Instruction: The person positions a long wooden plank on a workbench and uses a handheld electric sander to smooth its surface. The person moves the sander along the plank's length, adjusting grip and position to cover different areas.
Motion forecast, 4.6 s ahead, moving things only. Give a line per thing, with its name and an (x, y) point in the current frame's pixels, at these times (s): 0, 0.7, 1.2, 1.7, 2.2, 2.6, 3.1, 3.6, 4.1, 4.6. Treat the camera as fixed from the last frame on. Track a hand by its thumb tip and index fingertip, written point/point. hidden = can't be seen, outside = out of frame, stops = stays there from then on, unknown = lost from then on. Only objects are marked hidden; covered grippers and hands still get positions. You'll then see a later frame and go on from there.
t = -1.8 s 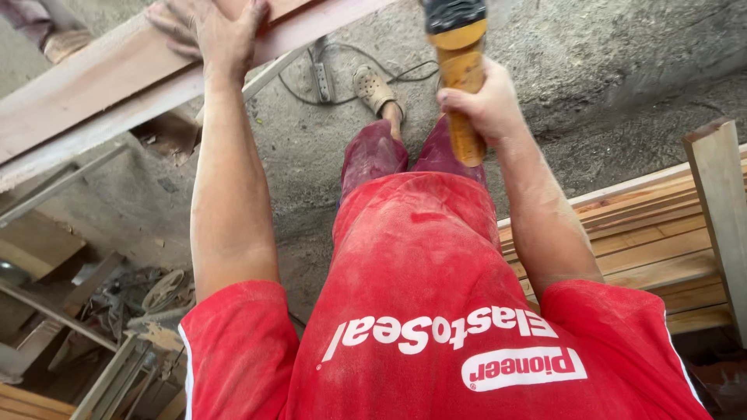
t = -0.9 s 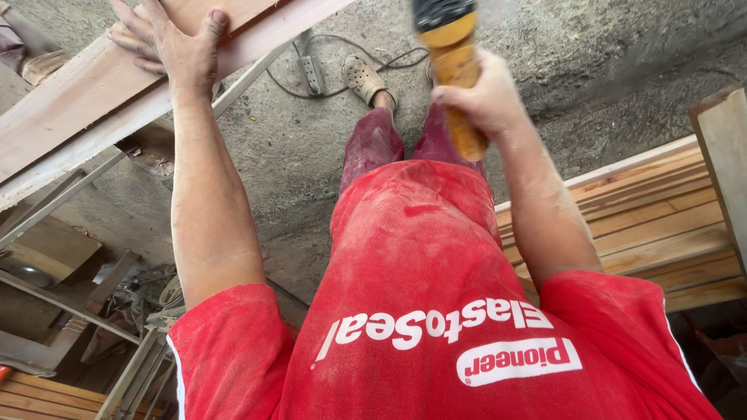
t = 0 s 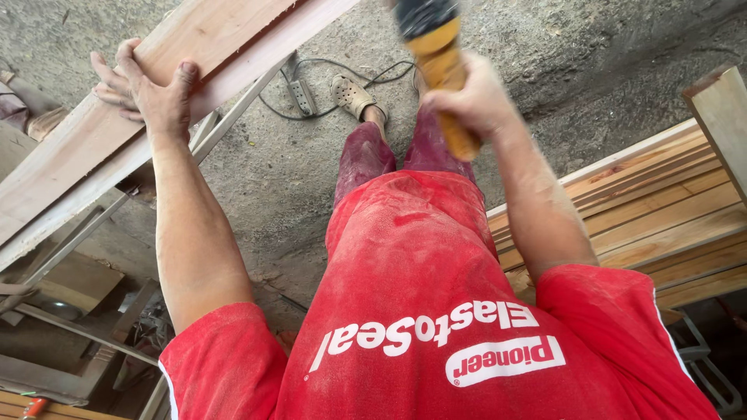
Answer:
yellow and black electric sander: (441, 63) (510, 33) (532, 11) outside (407, 65) (463, 28) (476, 19) (416, 64) (321, 122) (227, 168)
left hand: (200, 64)/(140, 41) (194, 67)/(137, 49) (193, 68)/(134, 51) (196, 70)/(138, 52) (202, 74)/(133, 51) (205, 75)/(126, 58) (206, 73)/(125, 56) unknown
right hand: (428, 98)/(433, 63) (491, 66)/(491, 36) (511, 45)/(509, 21) (521, 39)/(521, 13) (415, 106)/(413, 71) (453, 77)/(452, 42) (466, 67)/(467, 35) (407, 108)/(409, 77) (324, 161)/(325, 131) (233, 202)/(234, 179)

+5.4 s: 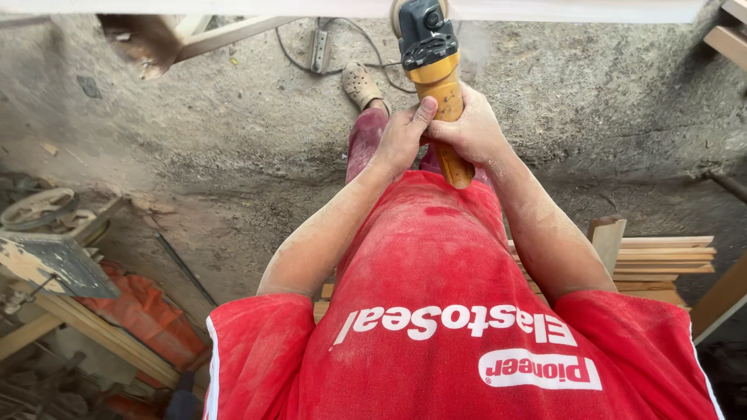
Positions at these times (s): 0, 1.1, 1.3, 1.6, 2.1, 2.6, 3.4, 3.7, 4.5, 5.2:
yellow and black electric sander: (437, 84) (570, 96) (482, 92) (373, 91) (475, 94) (359, 79) (625, 97) (615, 93) (214, 76) (265, 77)
left hand: (428, 100)/(446, 112) (564, 110)/(555, 118) (473, 105)/(482, 109) (363, 102)/(387, 108) (463, 107)/(466, 118) (345, 98)/(375, 99) (616, 107)/(596, 118) (610, 104)/(592, 116) (202, 89)/(247, 91) (269, 94)/(295, 112)
right hand: (427, 122)/(427, 97) (553, 127)/(555, 105) (465, 127)/(466, 98) (361, 123)/(368, 92) (446, 122)/(452, 98) (352, 120)/(361, 87) (606, 125)/(611, 102) (594, 125)/(597, 105) (197, 112)/(203, 86) (243, 118)/(254, 100)

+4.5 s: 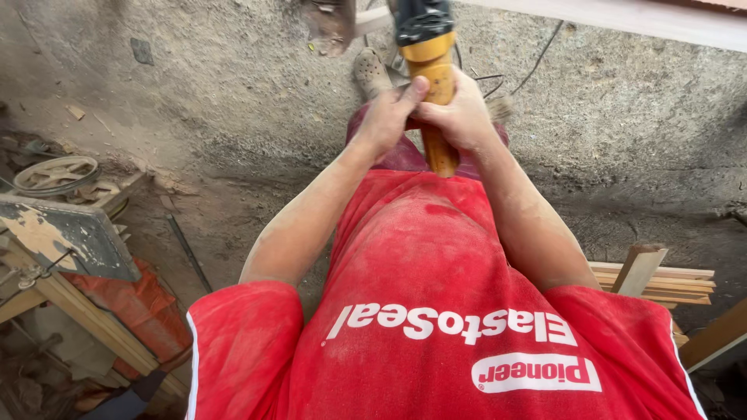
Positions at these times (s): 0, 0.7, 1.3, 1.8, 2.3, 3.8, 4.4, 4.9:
yellow and black electric sander: (430, 68) (467, 75) (117, 19) (164, 26) (68, 6) (203, 33) (321, 67) (277, 56)
left hand: (417, 79)/(435, 86) (465, 93)/(457, 113) (101, 34)/(167, 51) (155, 42)/(207, 61) (55, 22)/(127, 45) outside outside outside
right hand: (413, 103)/(415, 76) (441, 115)/(447, 97) (100, 64)/(114, 31) (133, 63)/(151, 36) (45, 51)/(69, 19) (174, 68)/(206, 45) (282, 82)/(315, 68) (244, 85)/(272, 61)

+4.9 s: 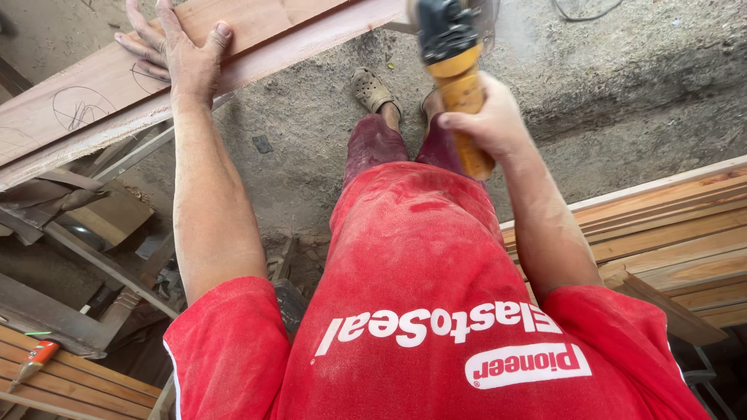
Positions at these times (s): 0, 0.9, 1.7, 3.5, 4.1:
yellow and black electric sander: (458, 77) (452, 81) (451, 88) (386, 109) (395, 108)
right hand: (441, 118)/(448, 85) (441, 121)/(446, 88) (447, 124)/(453, 91) (373, 145)/(383, 117) (378, 142)/(391, 113)

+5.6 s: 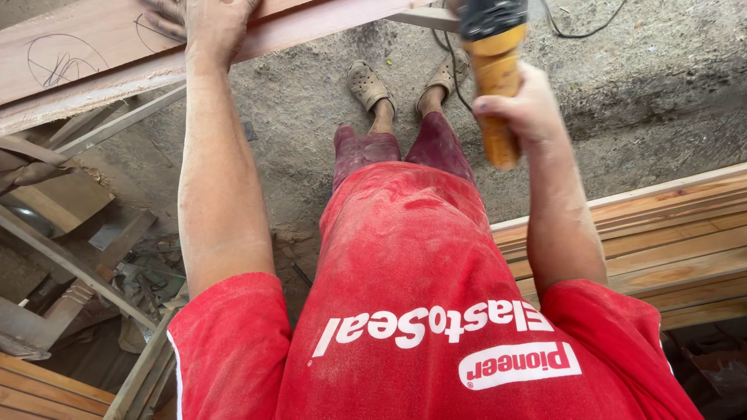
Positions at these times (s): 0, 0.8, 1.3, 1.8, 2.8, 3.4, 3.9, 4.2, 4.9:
yellow and black electric sander: (495, 63) (470, 76) (497, 74) (539, 63) (633, 47) (608, 33) (729, 21) (580, 48) (624, 44)
left hand: outside outside outside (247, 3)/outside outside (256, 1)/outside (254, 2)/outside outside (244, 1)/outside
right hand: (475, 102)/(482, 71) (460, 116)/(464, 82) (477, 110)/(483, 80) (514, 93)/(521, 66) (601, 76)/(602, 50) (590, 77)/(589, 49) (699, 36)/(691, 12) (573, 86)/(571, 52) (609, 77)/(607, 47)

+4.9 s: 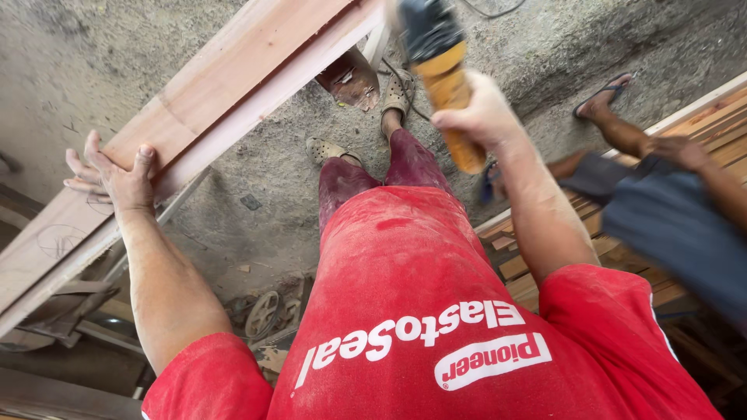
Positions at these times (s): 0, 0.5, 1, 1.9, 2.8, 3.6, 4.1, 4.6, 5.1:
yellow and black electric sander: (445, 77) (542, 40) (339, 157) (145, 274) (141, 270) (123, 281) (199, 230) (156, 256) (242, 200)
left hand: (158, 147)/(97, 134) (162, 140)/(98, 127) (154, 134)/(102, 115) (159, 285)/(182, 260) (148, 279)/(174, 255) (123, 297)/(155, 270) (199, 245)/(233, 229) (164, 268)/(196, 248) (244, 213)/(278, 201)
right hand: (439, 112)/(439, 79) (523, 44)/(522, 14) (338, 189)/(340, 165) (155, 305)/(151, 283) (148, 299)/(145, 276) (131, 308)/(130, 283) (196, 260)/(199, 238) (163, 289)/(162, 259) (238, 234)/(239, 210)

